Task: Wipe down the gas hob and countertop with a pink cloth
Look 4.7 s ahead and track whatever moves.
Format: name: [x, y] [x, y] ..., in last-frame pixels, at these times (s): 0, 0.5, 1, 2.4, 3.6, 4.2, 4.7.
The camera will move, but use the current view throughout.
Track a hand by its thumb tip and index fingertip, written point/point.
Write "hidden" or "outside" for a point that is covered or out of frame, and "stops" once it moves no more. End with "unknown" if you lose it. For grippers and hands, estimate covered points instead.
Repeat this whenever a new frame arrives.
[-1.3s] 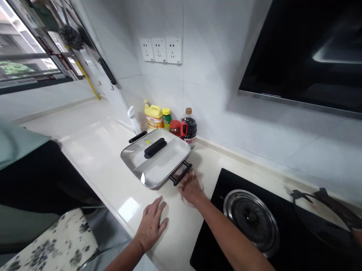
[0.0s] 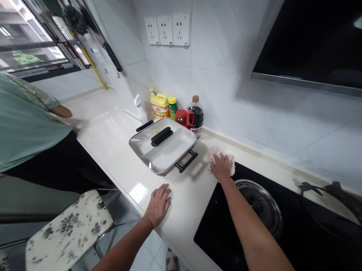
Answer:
pink cloth: [221, 160] [188, 202] [214, 218] [181, 227] hidden [190, 214] [193, 173]
left hand: [168, 197]/[171, 190] [168, 197]/[171, 190] [170, 197]/[173, 190] [170, 195]/[173, 188] [156, 193]/[162, 188] [201, 238]/[202, 211] [200, 182]/[201, 171]
right hand: [213, 163]/[214, 155] [179, 216]/[179, 204] [213, 224]/[211, 209] [177, 249]/[176, 230] unknown

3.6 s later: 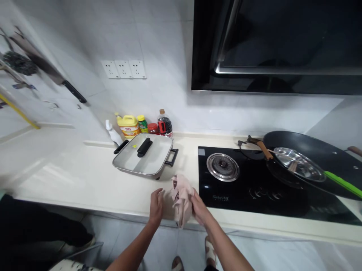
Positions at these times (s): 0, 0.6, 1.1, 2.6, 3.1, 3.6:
pink cloth: hidden [192, 194] [181, 168] [117, 214] [179, 220] [211, 225]
left hand: [160, 194]/[162, 189] [205, 203]/[198, 186] [189, 171]/[186, 163] [124, 209]/[108, 214] [188, 213]/[169, 221] [224, 228]/[208, 220]

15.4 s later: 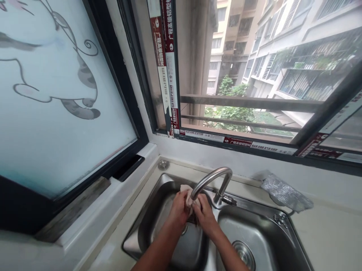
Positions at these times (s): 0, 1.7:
pink cloth: [189, 199] [186, 206]
left hand: [190, 192]/[189, 193] [181, 196]/[183, 191]
right hand: [193, 203]/[191, 195] [195, 190]/[191, 190]

